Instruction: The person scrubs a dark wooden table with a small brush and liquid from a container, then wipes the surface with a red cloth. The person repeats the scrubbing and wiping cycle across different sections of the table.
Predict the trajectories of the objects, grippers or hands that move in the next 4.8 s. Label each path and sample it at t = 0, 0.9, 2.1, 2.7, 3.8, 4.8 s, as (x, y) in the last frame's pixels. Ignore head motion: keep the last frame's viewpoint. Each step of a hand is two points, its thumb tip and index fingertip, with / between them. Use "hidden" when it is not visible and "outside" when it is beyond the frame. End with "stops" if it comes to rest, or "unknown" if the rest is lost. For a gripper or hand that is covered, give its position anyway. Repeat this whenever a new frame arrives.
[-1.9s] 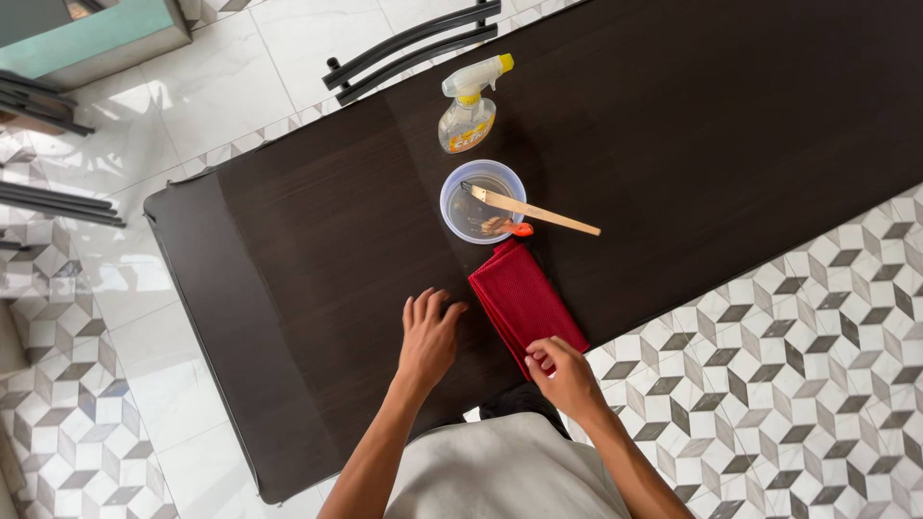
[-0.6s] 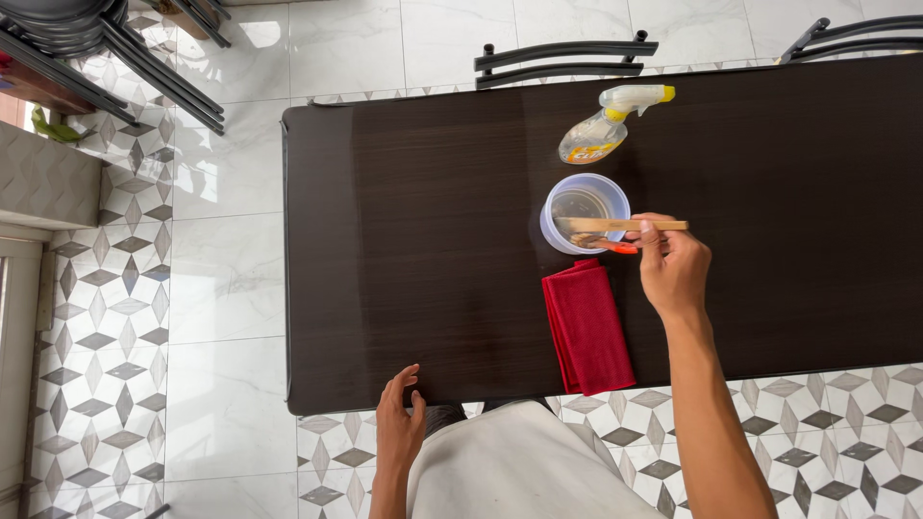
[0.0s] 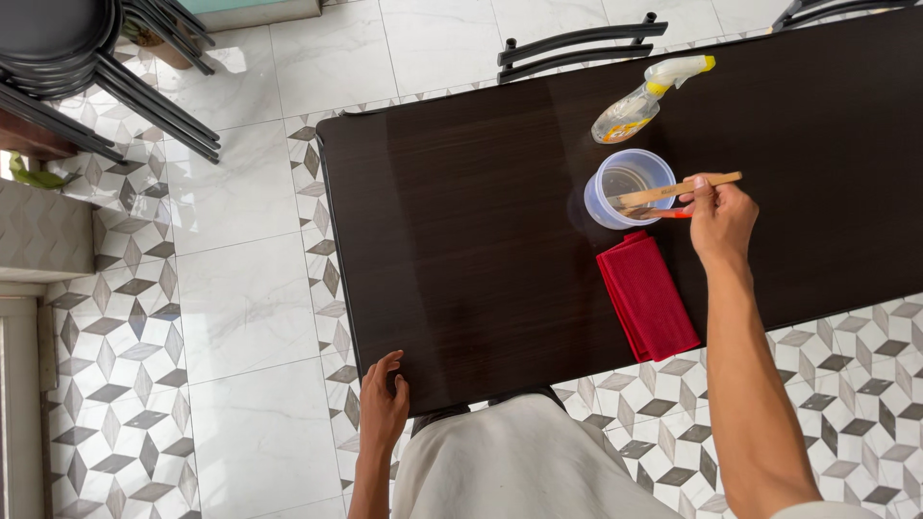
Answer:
long wooden-handled brush: (674, 190) (645, 221) (707, 204) (679, 200) stops
small orange-handled brush: (656, 213) (656, 213) (656, 213) (656, 213) (651, 184) (698, 191)
left hand: (398, 380)/(400, 355) (379, 395)/(372, 368) (388, 352)/(387, 326) (425, 351)/(425, 325) (425, 353)/(422, 328) (406, 362)/(403, 339)
right hand: (697, 177)/(684, 186) (697, 235)/(678, 233) (739, 204)/(726, 205) (672, 208)/(671, 212) (653, 186)/(648, 182) (727, 193)/(712, 193)

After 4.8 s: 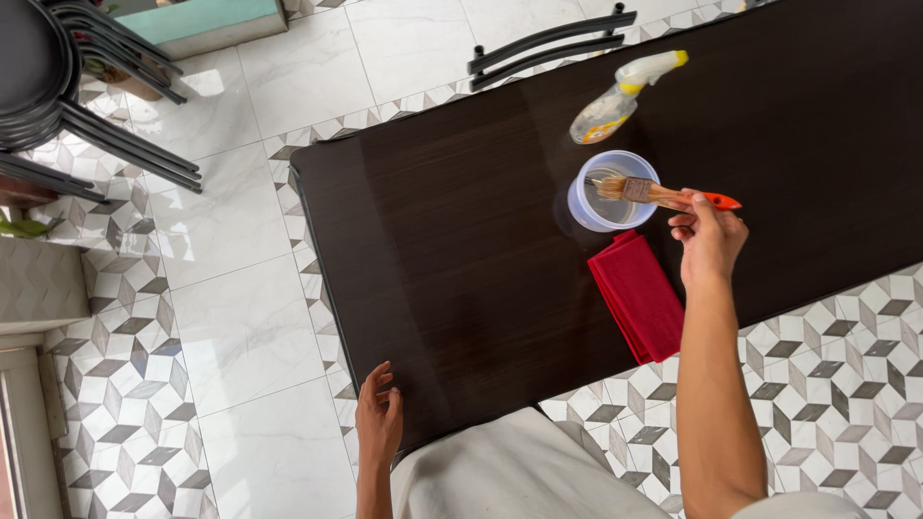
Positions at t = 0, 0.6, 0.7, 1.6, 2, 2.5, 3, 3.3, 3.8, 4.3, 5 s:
small orange-handled brush: (668, 195) (416, 168) (387, 155) (419, 133) (329, 165) (374, 173) (373, 177) (318, 202) (411, 187) (348, 212) (428, 211)
left hand: (393, 388)/(388, 364) (359, 300)/(350, 288) (363, 295)/(356, 284) (371, 295)/(367, 288) (371, 294)/(367, 287) (372, 293)/(369, 288) (374, 296)/(370, 289) (375, 297)/(370, 290) (373, 296)/(369, 289) (373, 296)/(369, 290) (369, 305)/(367, 298)
right hand: (696, 194)/(683, 194) (440, 166)/(436, 164) (411, 151)/(407, 152) (434, 138)/(437, 134) (343, 175)/(345, 167) (390, 179)/(393, 171) (385, 186)/(386, 180) (329, 206)/(333, 199) (426, 192)/(429, 186) (361, 217)/(364, 211) (442, 217)/(446, 209)

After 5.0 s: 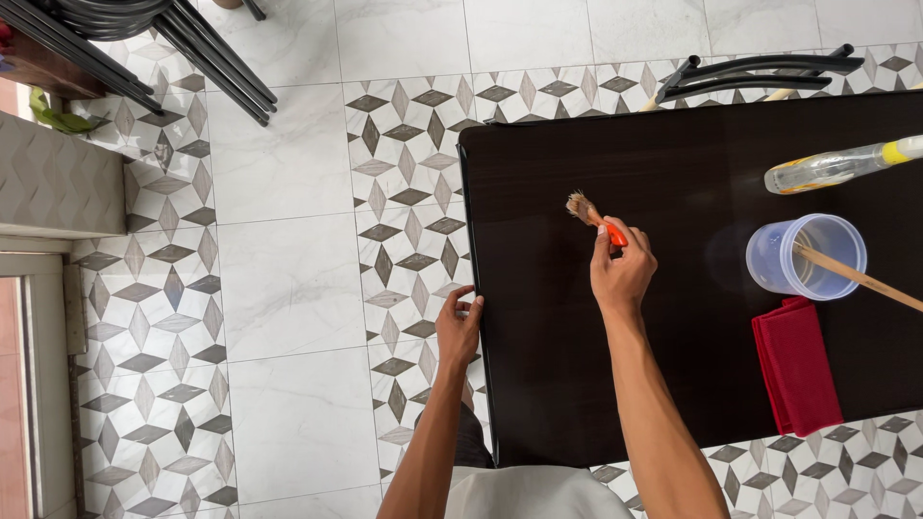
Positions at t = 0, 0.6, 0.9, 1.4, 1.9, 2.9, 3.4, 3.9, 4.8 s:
small orange-handled brush: (596, 219) (492, 253) (564, 254) (558, 260) (521, 282) (505, 298) (590, 292) (537, 299) (595, 328)
left hand: (481, 298)/(474, 289) (486, 359)/(481, 345) (485, 371)/(478, 354) (485, 380)/(478, 364) (484, 378)/(477, 363) (488, 412)/(481, 405) stops
right hand: (602, 227)/(605, 218) (497, 255)/(498, 246) (574, 258)/(575, 251) (561, 263)/(561, 256) (529, 282)/(528, 274) (508, 302)/(506, 292) (601, 297)/(598, 288) (541, 305)/(539, 294) (597, 334)/(598, 324)

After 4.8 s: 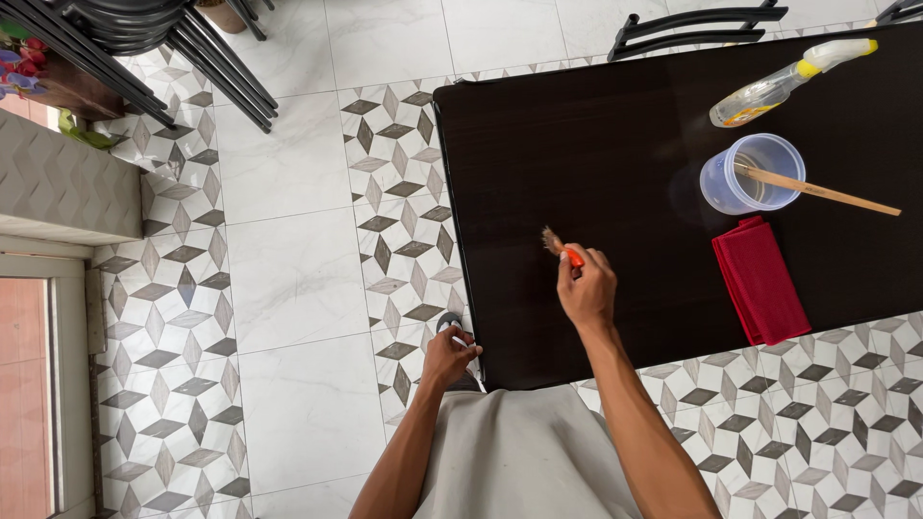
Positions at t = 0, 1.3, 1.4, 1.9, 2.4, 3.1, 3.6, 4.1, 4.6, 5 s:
small orange-handled brush: (562, 249) (524, 281) (494, 287) (537, 284) (550, 295) (544, 305) (547, 318) (493, 325) (608, 322) (497, 355)
left hand: (479, 349)/(468, 347) (472, 354)/(472, 346) (472, 354)/(472, 348) (471, 356)/(471, 352) (471, 358)/(471, 355) (474, 364)/(474, 361) (470, 364)/(471, 364) (471, 387)/(470, 369) (486, 407)/(484, 359) (482, 426)/(475, 374)
right hand: (564, 253)/(565, 247) (526, 286)/(525, 279) (497, 293)/(496, 284) (547, 283)/(548, 279) (553, 299)/(553, 293) (554, 305)/(554, 300) (548, 324)/(547, 317) (500, 325)/(500, 320) (613, 325)/(613, 318) (497, 358)/(497, 351)

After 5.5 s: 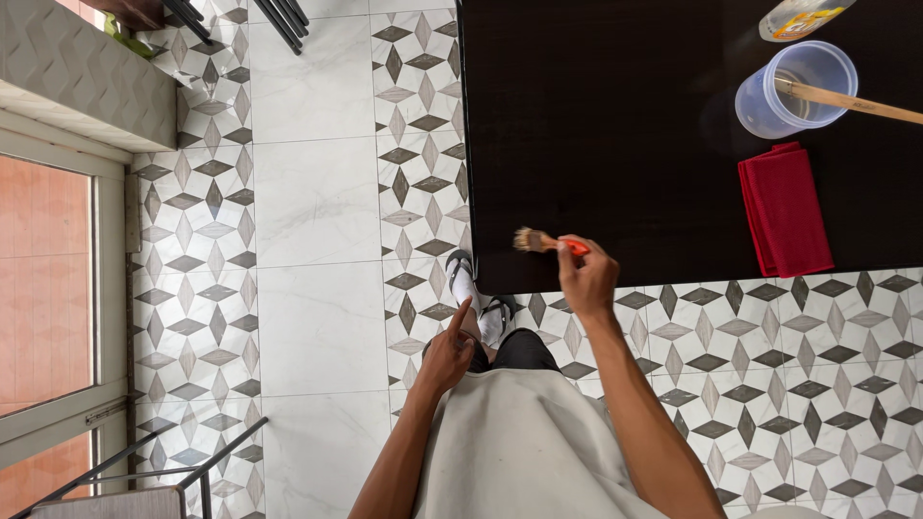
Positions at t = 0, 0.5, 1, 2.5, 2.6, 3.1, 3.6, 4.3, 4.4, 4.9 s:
small orange-handled brush: (552, 244) (556, 267) (501, 269) (581, 285) (614, 287) (565, 285) (610, 284) (640, 275) (601, 277) (684, 267)
left hand: (469, 345)/(466, 295) (475, 341)/(474, 289) (473, 348)/(474, 298) (463, 360)/(467, 320) (461, 364)/(467, 324) (462, 366)/(471, 329) (490, 353)/(499, 315) (547, 338)/(548, 299) (549, 341)/(549, 301) (554, 343)/(552, 302)
right hand: (562, 242)/(563, 239) (556, 274)/(556, 266) (507, 269)/(506, 265) (593, 285)/(593, 287) (625, 286)/(625, 287) (567, 293)/(569, 281) (620, 285)/(617, 288) (642, 285)/(641, 274) (604, 285)/(601, 276) (699, 268)/(692, 266)

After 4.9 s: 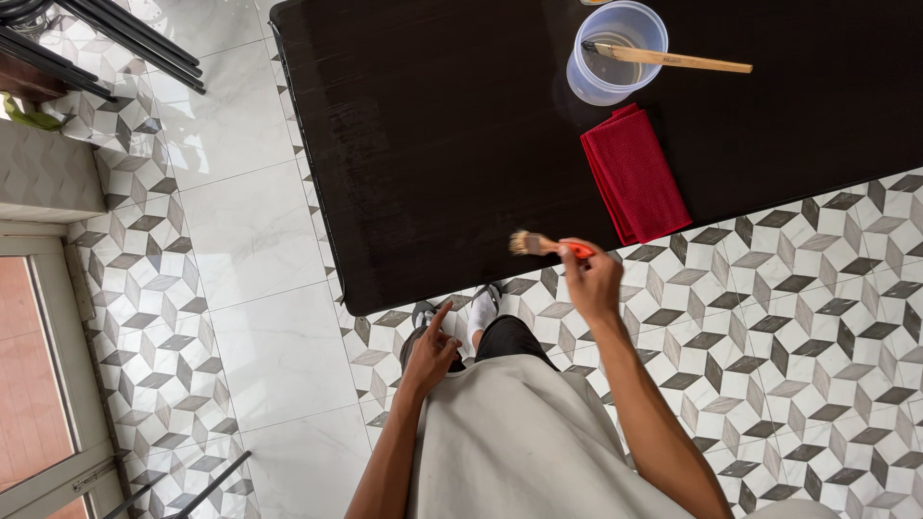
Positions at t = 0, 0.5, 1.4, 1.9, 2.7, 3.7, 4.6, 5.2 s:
small orange-handled brush: (552, 247) (499, 246) (532, 225) (350, 256) (388, 122) (386, 103) (387, 239) (321, 98)
left hand: (451, 342)/(447, 302) (447, 346)/(441, 307) (396, 341)/(406, 329) (353, 325)/(364, 306) (347, 298)/(362, 283) (350, 285)/(359, 271) (346, 293)/(344, 277) (342, 307)/(340, 289)
right hand: (563, 247)/(563, 244) (498, 257)/(497, 243) (531, 231)/(533, 222) (349, 258)/(353, 253) (395, 131)/(385, 119) (385, 95)/(388, 94) (393, 241)/(389, 243) (331, 106)/(320, 101)

